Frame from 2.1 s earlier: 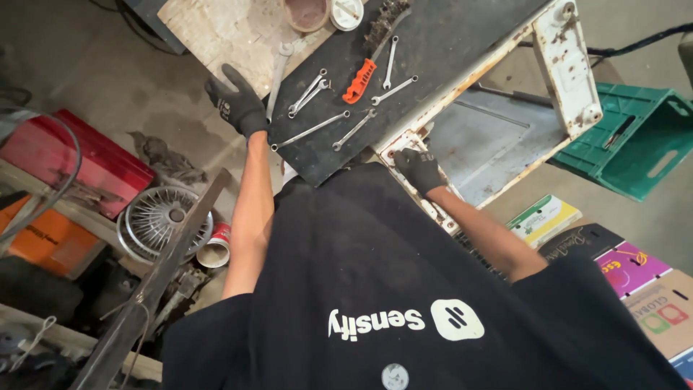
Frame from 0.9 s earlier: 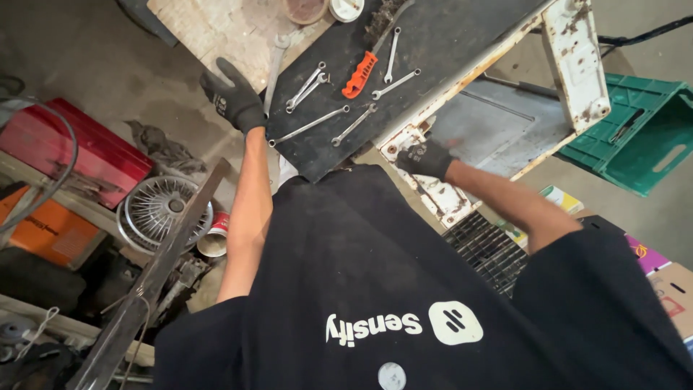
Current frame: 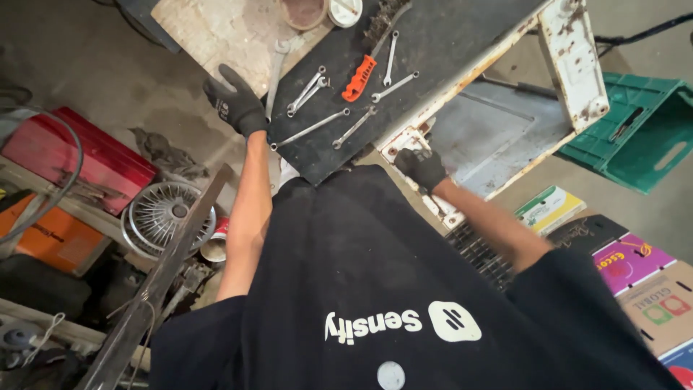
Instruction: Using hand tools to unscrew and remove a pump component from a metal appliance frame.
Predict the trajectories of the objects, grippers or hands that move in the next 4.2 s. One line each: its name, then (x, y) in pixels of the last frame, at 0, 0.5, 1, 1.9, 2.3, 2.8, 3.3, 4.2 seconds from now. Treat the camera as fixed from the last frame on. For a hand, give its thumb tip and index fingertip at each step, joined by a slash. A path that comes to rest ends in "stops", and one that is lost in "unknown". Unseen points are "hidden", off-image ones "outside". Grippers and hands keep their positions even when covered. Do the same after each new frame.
ratchet wrench with red and black handle: (424, 186) (419, 189) (437, 146) (418, 185) (427, 196) (422, 203) (419, 198) (405, 171)
left hand: (221, 71)/(212, 76) (217, 67)/(205, 70) (217, 61)/(201, 67) (385, 140)/(387, 130) (386, 123)/(390, 114) (376, 120)/(378, 108) (382, 120)/(384, 107) (402, 115)/(394, 97)
right hand: (396, 158)/(406, 163) (406, 146)/(401, 157) (400, 171)/(412, 168) (430, 201)/(433, 198) (436, 181)/(427, 176) (430, 179)/(421, 173) (425, 178)/(419, 174) (404, 157)/(400, 170)

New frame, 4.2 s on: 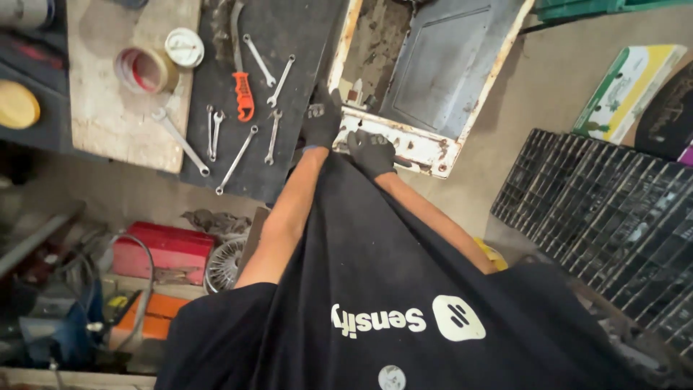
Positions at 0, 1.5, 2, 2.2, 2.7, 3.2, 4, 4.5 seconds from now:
ratchet wrench with red and black handle: (358, 146) (361, 147) (364, 158) (364, 157) (355, 163) (356, 163) (352, 165) (366, 161)
left hand: (335, 94)/(321, 82) (337, 106)/(324, 92) (330, 106)/(325, 88) (338, 120)/(338, 110) (346, 156)/(349, 145) (346, 158)/(339, 151) (343, 155)/(336, 150) (345, 152)/(340, 153)
right hand: (346, 135)/(356, 147) (353, 131)/(356, 147) (354, 150)/(366, 143) (352, 151)/(362, 144) (352, 156)/(358, 155) (358, 154)/(363, 149) (355, 161)/(355, 157) (369, 143)/(362, 149)

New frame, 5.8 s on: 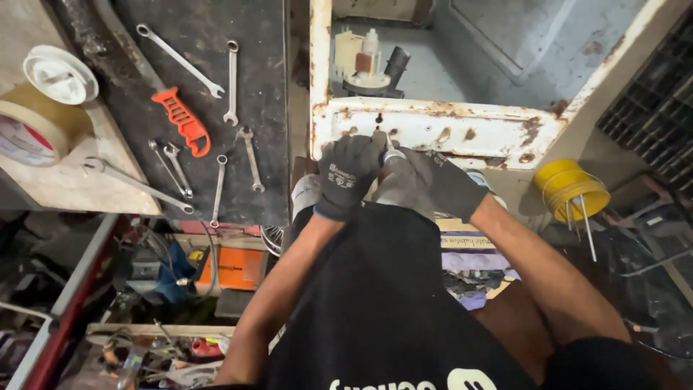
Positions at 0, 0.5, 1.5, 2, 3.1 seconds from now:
ratchet wrench with red and black handle: (405, 166) (411, 153) (413, 151) (403, 167) (440, 165)
left hand: (379, 154)/(372, 146) (384, 151)/(382, 136) (383, 148)/(385, 140) (387, 151)/(389, 142) (389, 155)/(392, 140)
right hand: (410, 180)/(402, 155) (395, 168)/(411, 160) (403, 167)/(410, 150) (402, 172)/(403, 157) (446, 151)/(451, 181)

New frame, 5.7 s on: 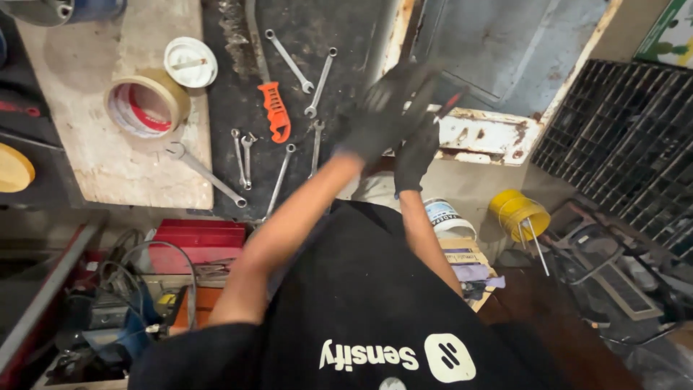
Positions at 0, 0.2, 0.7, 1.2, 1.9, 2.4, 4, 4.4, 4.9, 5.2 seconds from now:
ratchet wrench with red and black handle: (440, 116) (431, 110) (417, 116) (391, 118) (351, 131) (403, 115) (465, 147) (438, 151) (454, 147) (450, 127)
left hand: (432, 94)/(430, 70) (431, 48)/(424, 43) (388, 87)/(372, 97) (395, 86)/(385, 74) (424, 96)/(405, 93) (388, 90)/(370, 78) (419, 86)/(394, 80) (426, 92)/(404, 87) (415, 90)/(403, 92) (414, 92)/(402, 95)
right hand: (419, 124)/(424, 120) (423, 117)/(407, 128) (390, 136)/(408, 117) (391, 116)/(377, 121) (348, 136)/(346, 136) (385, 115)/(377, 119) (457, 143)/(436, 147) (391, 186)/(385, 189) (424, 138)/(425, 138) (437, 125)/(419, 136)

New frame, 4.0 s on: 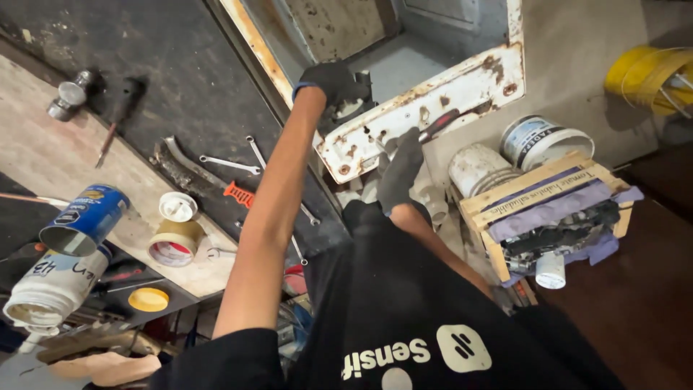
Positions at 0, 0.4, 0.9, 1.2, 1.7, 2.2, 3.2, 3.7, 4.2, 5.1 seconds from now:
ratchet wrench with red and black handle: (429, 132) (430, 126) (430, 127) (412, 112) (373, 116) (353, 124) (385, 99) (397, 89) (426, 128) (425, 131)
left hand: (365, 88)/(343, 96) (376, 89)/(358, 93) (369, 88)/(362, 94) (370, 91)/(364, 96) (371, 81)/(368, 89) (364, 90)/(359, 95) (371, 76)/(361, 89) (363, 86)/(372, 66) (370, 87)/(362, 90) (369, 84)/(361, 88)
right hand: (418, 134)/(398, 150) (397, 187)/(396, 189) (395, 136)/(396, 136) (399, 119)/(389, 136) (377, 131)/(374, 138) (368, 138)/(364, 131) (371, 127)/(361, 124) (385, 121)/(375, 115) (400, 137)/(393, 137) (390, 136)/(388, 136)

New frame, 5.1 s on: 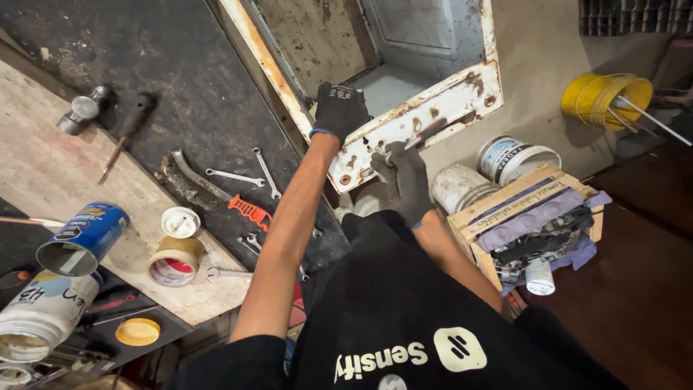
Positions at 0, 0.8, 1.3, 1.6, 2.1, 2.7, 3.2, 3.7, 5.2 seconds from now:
ratchet wrench with red and black handle: (419, 140) (360, 159) (368, 173) (371, 180) (395, 169) (396, 165) (404, 142) (410, 154) (414, 148)
left hand: (361, 104)/(353, 109) (358, 90)/(353, 97) (362, 182)/(357, 174) (361, 189)/(365, 181) (385, 179)/(373, 171) (387, 159)/(372, 151) (383, 157)/(369, 153) (381, 162)/(374, 156) (384, 164)/(376, 155)
right hand: (388, 146)/(386, 147) (378, 167)/(374, 155) (375, 171)/(382, 149) (374, 174)/(376, 172) (398, 169)/(395, 157) (393, 168)/(398, 164) (404, 148)/(401, 143) (409, 164)/(404, 152) (417, 152)/(415, 144)

